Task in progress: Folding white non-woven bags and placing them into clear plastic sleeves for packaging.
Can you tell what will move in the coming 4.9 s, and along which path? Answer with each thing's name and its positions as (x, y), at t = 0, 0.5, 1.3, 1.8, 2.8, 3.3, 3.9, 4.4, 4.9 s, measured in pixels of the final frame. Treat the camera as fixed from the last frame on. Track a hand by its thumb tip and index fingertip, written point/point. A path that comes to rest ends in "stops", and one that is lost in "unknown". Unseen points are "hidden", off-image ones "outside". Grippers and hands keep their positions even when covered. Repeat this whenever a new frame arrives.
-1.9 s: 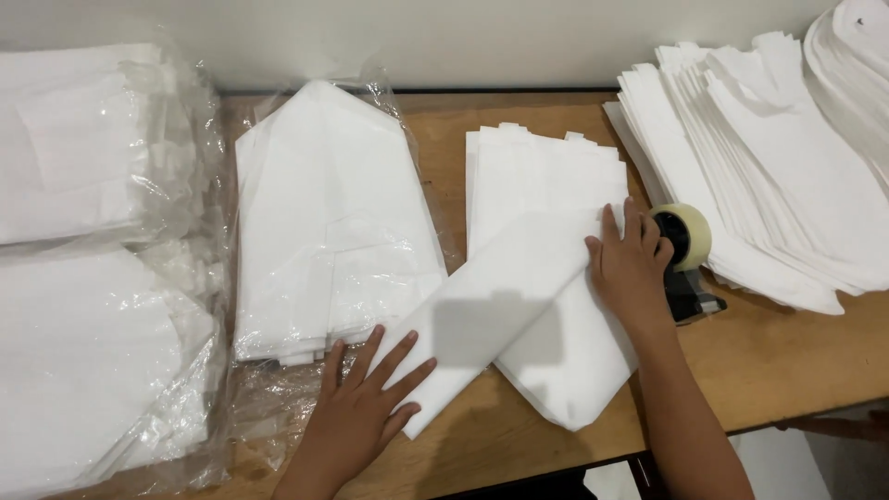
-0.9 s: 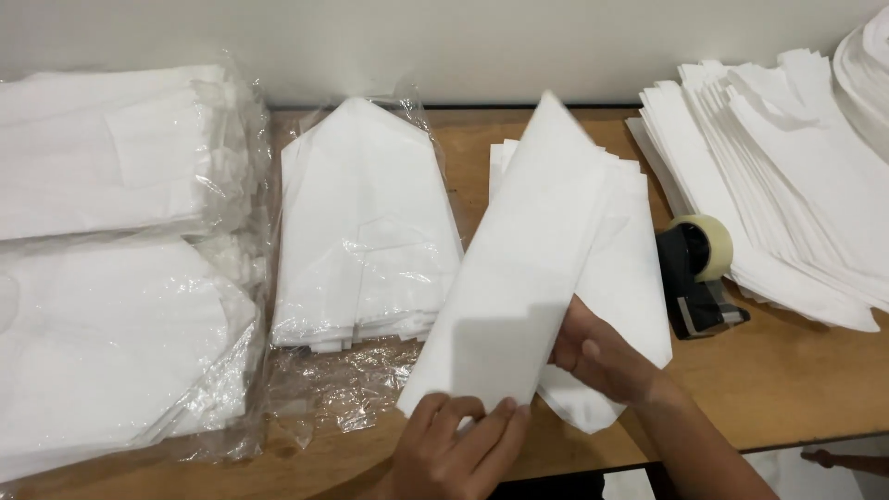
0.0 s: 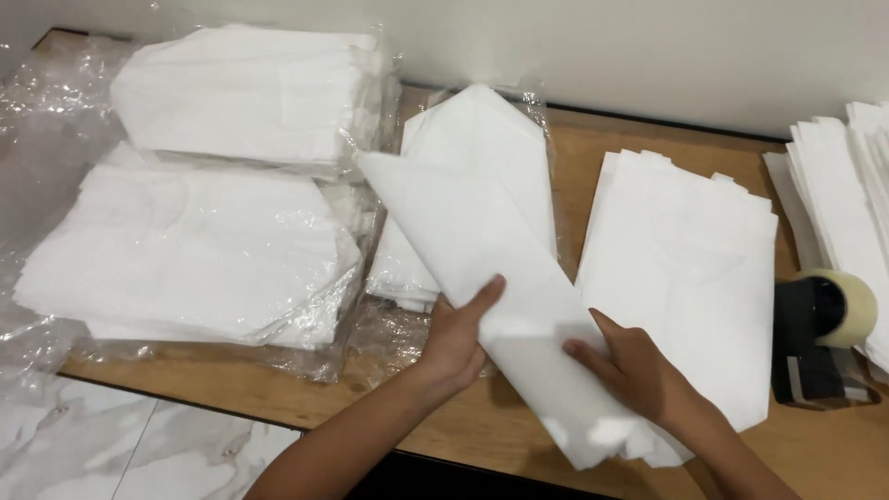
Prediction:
white non-woven bag: (503, 308) (537, 353) (682, 388) (632, 418) (524, 397) (513, 380) (497, 373) (497, 364) (474, 350)
clear plastic sleeve: (472, 208) (472, 208) (471, 225) stops
left hand: (501, 281)/(493, 271) (384, 258)/(397, 256) (434, 370)/(445, 339) (451, 293)/(445, 287) (529, 360)/(478, 279) (496, 346)/(425, 268) (501, 359)/(415, 272) (454, 375)/(416, 278) (407, 331)/(387, 283)
right hand: (567, 341)/(579, 355) (600, 375)/(620, 363) (589, 313)/(554, 287) (528, 351)/(512, 328) (490, 295)/(497, 249) (507, 329)/(509, 302) (534, 333)/(542, 272) (525, 349)/(521, 334) (540, 350)/(535, 374)

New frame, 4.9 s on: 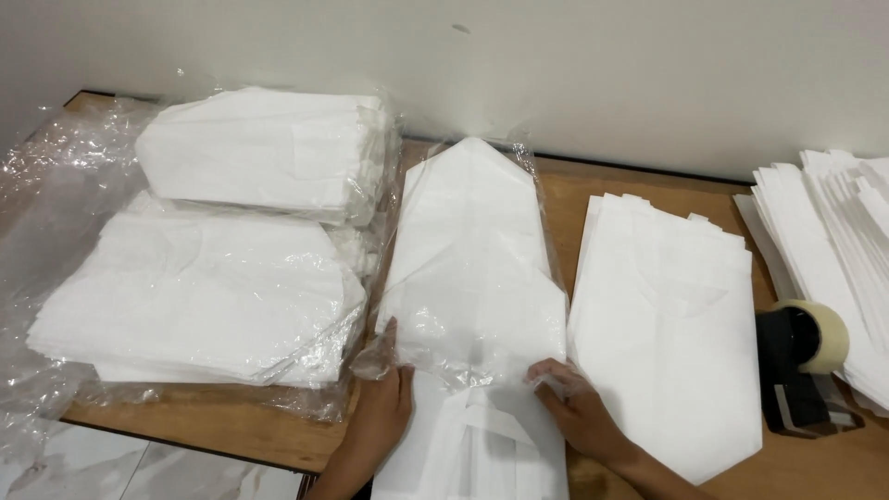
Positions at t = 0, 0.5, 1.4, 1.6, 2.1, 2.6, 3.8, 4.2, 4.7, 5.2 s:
white non-woven bag: (475, 382) (472, 368) (473, 345) (472, 338) (474, 315) (474, 296) (472, 263) (474, 250) (474, 250) (479, 237)
left hand: (409, 366)/(391, 320) (404, 358)/(377, 306) (417, 366)/(426, 332) (420, 361)/(417, 325) (418, 370)/(407, 314) (424, 364)/(400, 309) (441, 383)/(414, 314) (426, 371)/(439, 391) (504, 425)/(497, 360) (488, 350)/(496, 304)
right hand: (538, 380)/(535, 405) (536, 387)/(524, 396) (539, 381)/(539, 388) (539, 389)/(535, 385) (539, 381)/(537, 385) (544, 387)/(541, 387) (535, 384)/(532, 369) (520, 401)/(535, 339) (514, 372)/(523, 312) (525, 351)/(538, 296)

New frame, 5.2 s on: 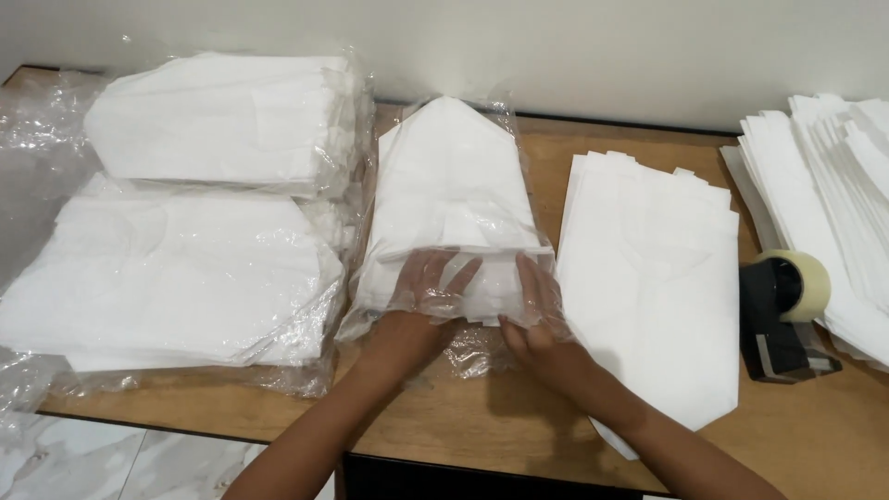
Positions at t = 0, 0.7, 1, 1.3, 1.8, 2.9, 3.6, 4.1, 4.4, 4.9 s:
white non-woven bag: (453, 201) (449, 195) (447, 192) (448, 189) stops
left hand: (467, 318)/(474, 271) (473, 309)/(467, 252) (465, 291)/(456, 237) (478, 302)/(470, 265) (469, 287)/(464, 256) (471, 283)/(469, 257) (467, 297)/(464, 269) (470, 302)/(459, 273) (472, 291)/(461, 270) (472, 304)/(458, 275)
right hand: (505, 317)/(516, 260) (515, 294)/(522, 251) (552, 314)/(536, 270) (528, 274)/(506, 240) (548, 321)/(528, 292) (535, 367)/(514, 361) (507, 364)/(489, 351) (493, 354)/(479, 340) (486, 340)/(476, 325) (483, 326)/(479, 313)

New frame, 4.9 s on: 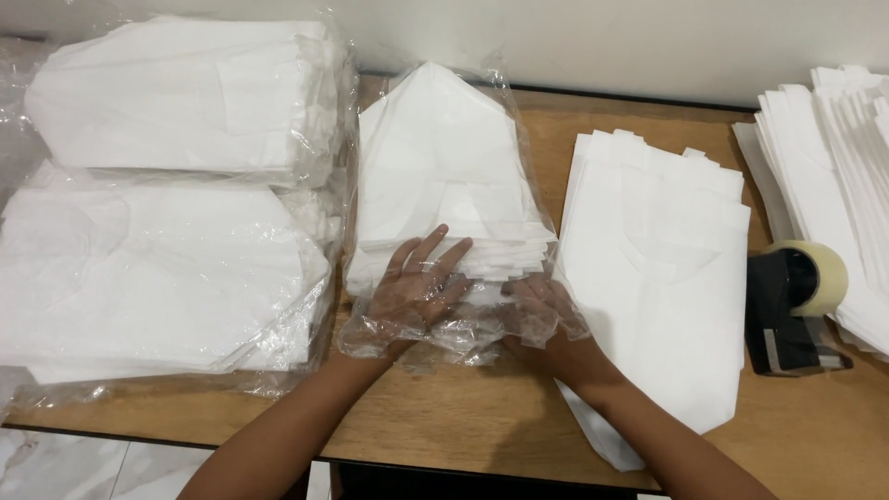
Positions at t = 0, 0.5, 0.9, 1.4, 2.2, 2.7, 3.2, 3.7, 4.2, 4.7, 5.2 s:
white non-woven bag: (444, 175) (450, 192) stops
stack of white non-woven bags: (654, 281) (654, 281) (654, 281) (653, 285) (642, 224) (632, 243) (644, 249) (644, 210) stops
white non-woven bag: (657, 283) (657, 283) (657, 283) (656, 289) (643, 228) (634, 247) (648, 253) (709, 259) (658, 244) (640, 277) (561, 317)
left hand: (473, 308)/(457, 276) (462, 336)/(473, 296) (544, 475)/(567, 448) (563, 417)/(621, 330) (631, 311)/(631, 259) (533, 344)/(573, 289) (603, 359)/(609, 374) (625, 314)/(577, 258) (610, 256)/(583, 205) (625, 299)/(612, 259) (513, 268)/(461, 211)
right hand: (485, 331)/(480, 317) (491, 365)/(504, 347) (674, 374)/(704, 345) (709, 347)/(723, 335) (683, 273)/(723, 247) (681, 299)/(736, 252) (676, 315)/(738, 284) (797, 308)/(817, 266) (716, 269)/(741, 230) (653, 304)/(658, 247) (661, 385)/(637, 286)

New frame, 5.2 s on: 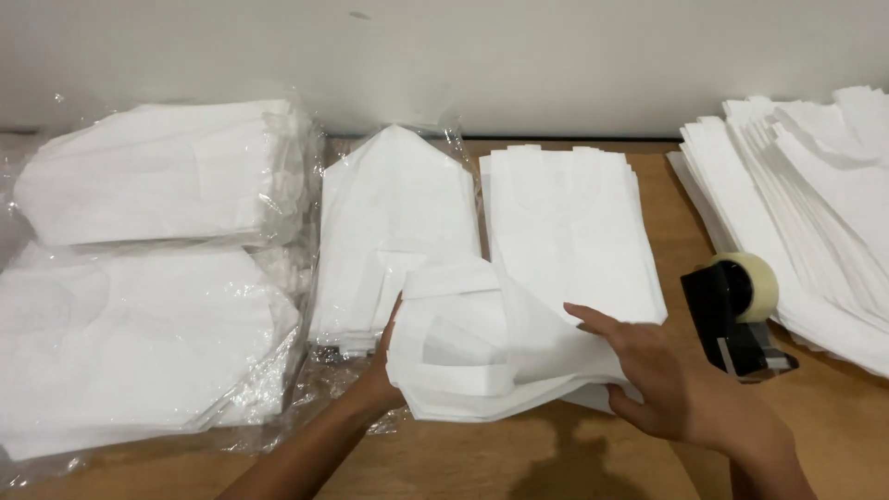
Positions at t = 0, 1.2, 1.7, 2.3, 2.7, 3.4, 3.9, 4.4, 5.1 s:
white non-woven bag: (507, 347) (481, 321) (505, 311) (510, 320) (503, 314) (495, 309) stops
left hand: (456, 305)/(411, 257) (397, 343)/(432, 316) (421, 346)/(400, 286) (425, 358)/(452, 350) (424, 369)/(447, 362) (426, 353)/(432, 345) (435, 358)/(432, 332) stops
right hand: (603, 402)/(569, 311) (519, 335)/(519, 263) (528, 297)/(521, 264) (546, 310)/(542, 263) (601, 293)/(628, 240) (635, 267)/(643, 273) (584, 257)/(577, 233) (552, 291)/(564, 246) (545, 303)/(542, 262)

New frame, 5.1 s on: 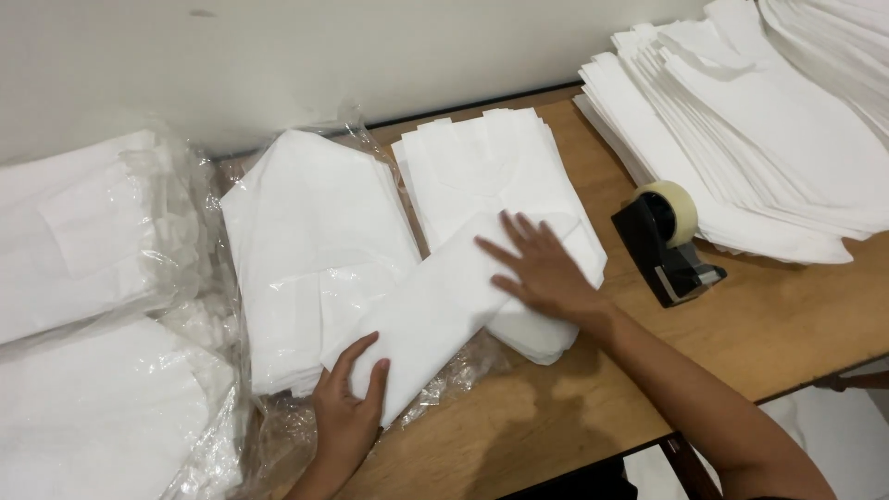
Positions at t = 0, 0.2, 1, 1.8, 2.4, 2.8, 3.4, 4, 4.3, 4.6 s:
white non-woven bag: (442, 303) (441, 298) (440, 303) (456, 296) (459, 310) (474, 322) (457, 303) (466, 304) stops
left hand: (387, 363)/(378, 338) (386, 363)/(378, 339) (371, 361)/(327, 331) (378, 368)/(366, 352) (380, 372)/(361, 325) (395, 378)/(388, 337) (413, 389)/(377, 329) (422, 394)/(376, 325) stops
right hand: (490, 278)/(478, 237) (548, 230)/(568, 187) (516, 262)/(519, 211) (420, 347)/(425, 333) (487, 378)/(483, 386) (445, 385)/(434, 353) (437, 361)/(413, 301) (437, 360)/(402, 319) (479, 280)/(468, 227) (461, 295)/(452, 242)

